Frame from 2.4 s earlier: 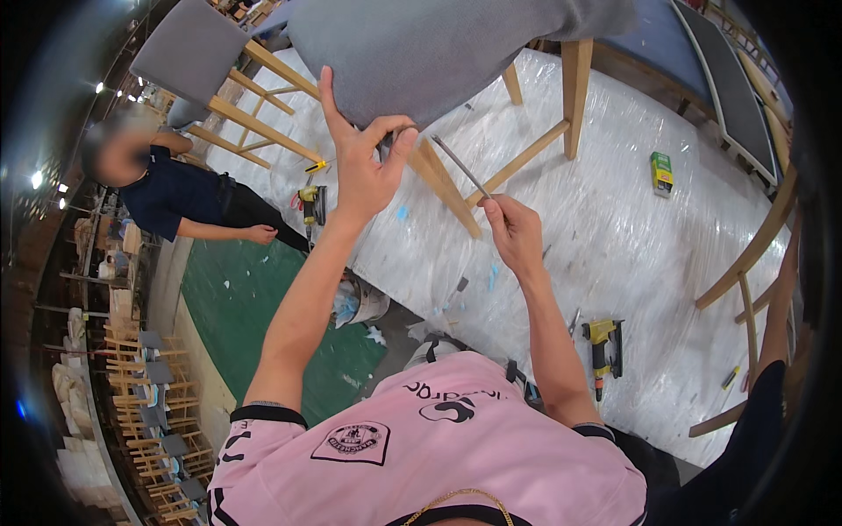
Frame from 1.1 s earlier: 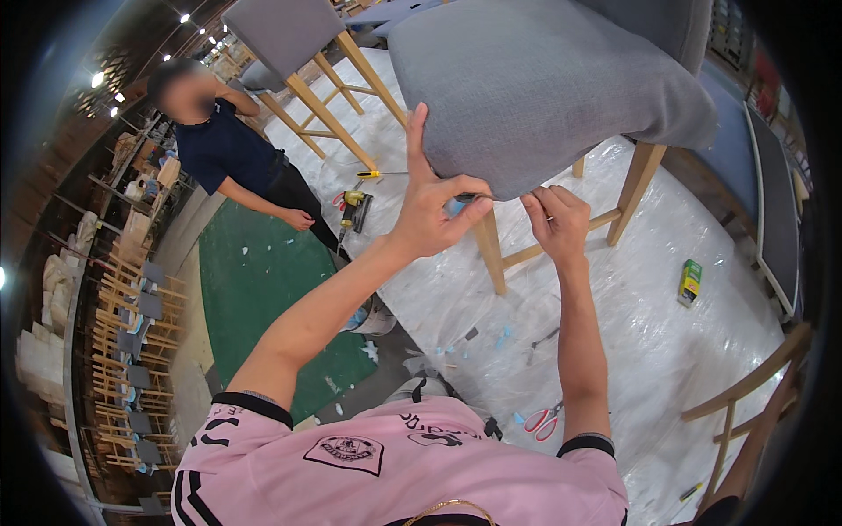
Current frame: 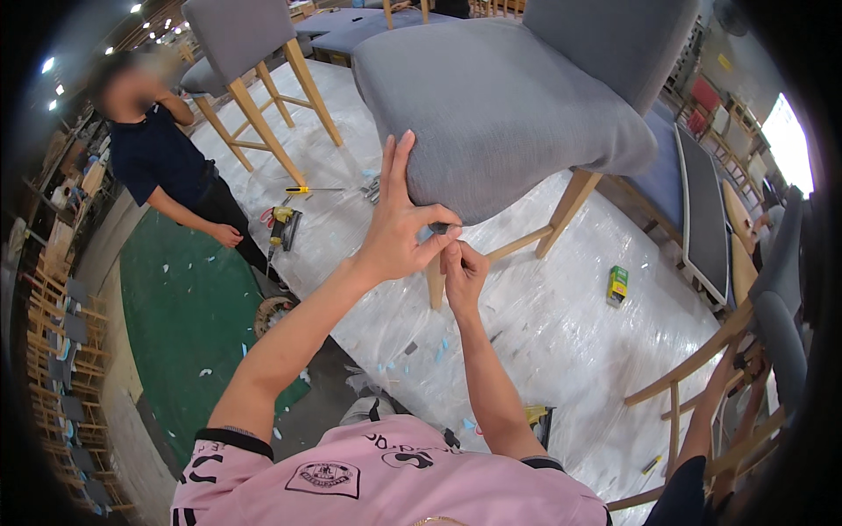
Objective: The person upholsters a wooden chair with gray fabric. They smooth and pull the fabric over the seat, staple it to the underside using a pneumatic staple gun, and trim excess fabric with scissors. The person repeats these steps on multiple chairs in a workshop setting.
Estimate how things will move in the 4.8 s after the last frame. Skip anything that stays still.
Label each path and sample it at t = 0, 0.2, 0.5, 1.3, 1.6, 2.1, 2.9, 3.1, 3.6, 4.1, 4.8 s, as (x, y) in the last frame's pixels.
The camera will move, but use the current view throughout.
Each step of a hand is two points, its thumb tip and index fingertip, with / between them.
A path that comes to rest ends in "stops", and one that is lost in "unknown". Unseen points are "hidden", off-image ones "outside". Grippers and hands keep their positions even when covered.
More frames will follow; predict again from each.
yellow-handled screwdriver: (454, 247) (456, 277) (481, 294) (451, 225) (462, 270) (476, 263) (473, 222) (488, 222) (498, 223) (451, 343) hidden
gray seat fabric: (489, 112) (490, 111) (486, 115) (528, 121) (529, 117) (502, 148) (499, 142) (501, 141) (498, 135) (510, 124) (498, 106)
left hand: (453, 231)/(449, 226) (454, 231)/(451, 228) (452, 234)/(447, 230) (426, 148)/(441, 128) (425, 150)/(442, 132) (444, 166)/(452, 148) (449, 185)/(442, 144) (454, 186)/(448, 146) (455, 184)/(451, 147) (453, 179)/(451, 148) (469, 176)/(472, 172)
right hand: (448, 245)/(438, 255) (457, 288)/(444, 298) (472, 295)/(456, 304) (453, 235)/(440, 250) (470, 286)/(465, 283) (480, 275)/(477, 272) (474, 230)/(474, 223) (481, 225)/(485, 218) (485, 222)/(491, 221) (447, 348)/(449, 349) (464, 198)/(454, 193)

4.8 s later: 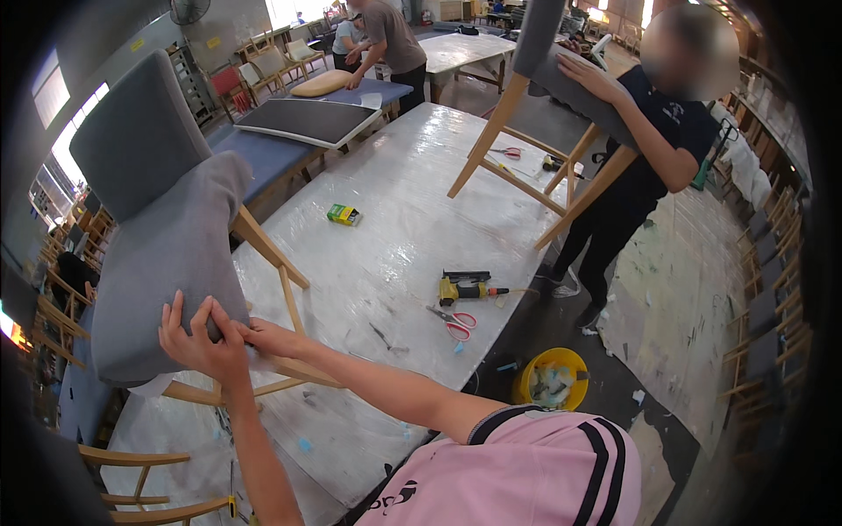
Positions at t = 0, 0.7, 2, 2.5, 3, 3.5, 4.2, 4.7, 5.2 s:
gray seat fabric: (168, 270) (169, 296) (168, 294) (163, 278) (154, 302) (159, 309) (165, 308) (149, 298) (165, 309)
left hand: (210, 305)/(207, 302) (230, 268)/(210, 217) (221, 293)/(204, 230) (222, 288)/(200, 223) (216, 275)/(202, 222) (220, 266)/(204, 218) (219, 286)/(178, 241) (234, 251)/(204, 221) (238, 357)/(252, 352)
right hand: (232, 325)/(230, 340) (254, 327)/(251, 332) (238, 321)/(234, 333) (229, 322)/(231, 331) (242, 320)/(245, 315) (249, 318)/(261, 337) (255, 316)/(268, 338) stops

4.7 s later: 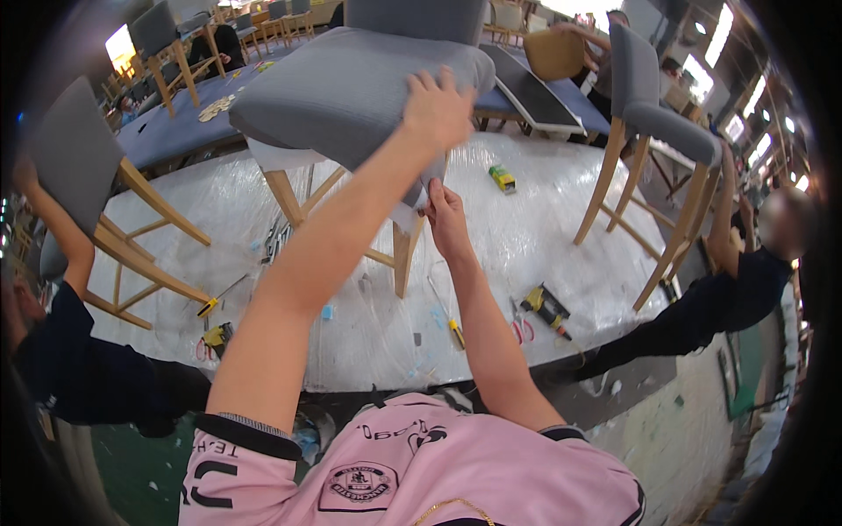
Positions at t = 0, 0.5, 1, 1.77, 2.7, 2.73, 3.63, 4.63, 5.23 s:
gray seat fabric: (358, 92) (366, 111) (378, 100) (385, 105) (379, 106) (380, 105) (375, 149) (383, 111) (381, 105)
left hand: (463, 127)/(458, 87) (396, 197)/(404, 204) (388, 193)/(392, 207) (393, 184)/(395, 200) (403, 192)/(396, 223) (404, 191)/(398, 221) (416, 202)/(408, 236) (387, 201)/(388, 209) (406, 196)/(406, 220)
right hand: (434, 180)/(422, 202) (434, 181)/(424, 206) (421, 185)/(410, 203) (423, 179)/(407, 202) (425, 182)/(414, 209) (425, 181)/(413, 209) (437, 194)/(427, 220) (421, 191)/(411, 214) (433, 191)/(424, 214)

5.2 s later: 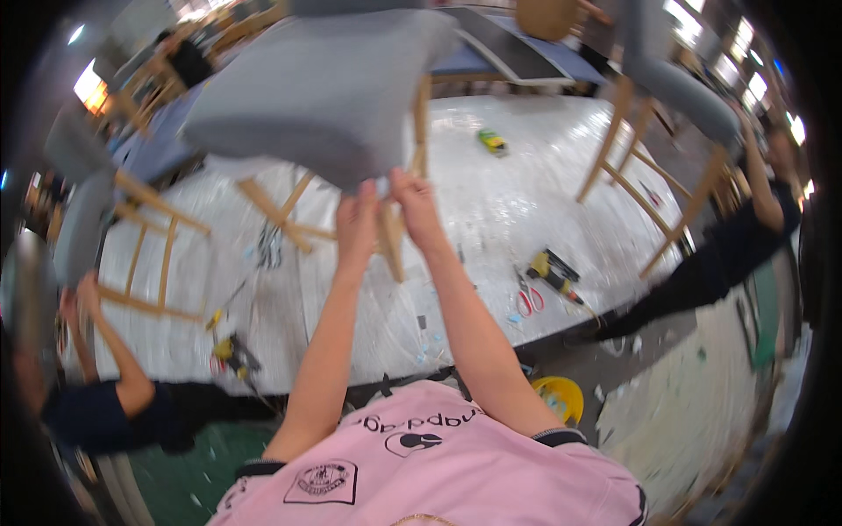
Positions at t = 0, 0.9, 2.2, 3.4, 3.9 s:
gray seat fabric: (322, 92) (326, 118) (308, 99) (307, 97) (315, 98)
left hand: (367, 183)/(375, 208) (376, 184)/(386, 188) (379, 173)/(360, 156) (379, 168)/(362, 153) (366, 175)/(353, 163)
right hand: (396, 171)/(392, 198) (400, 161)/(388, 182) (398, 163)/(387, 180) (479, 285)/(484, 276) (305, 118)/(306, 98)

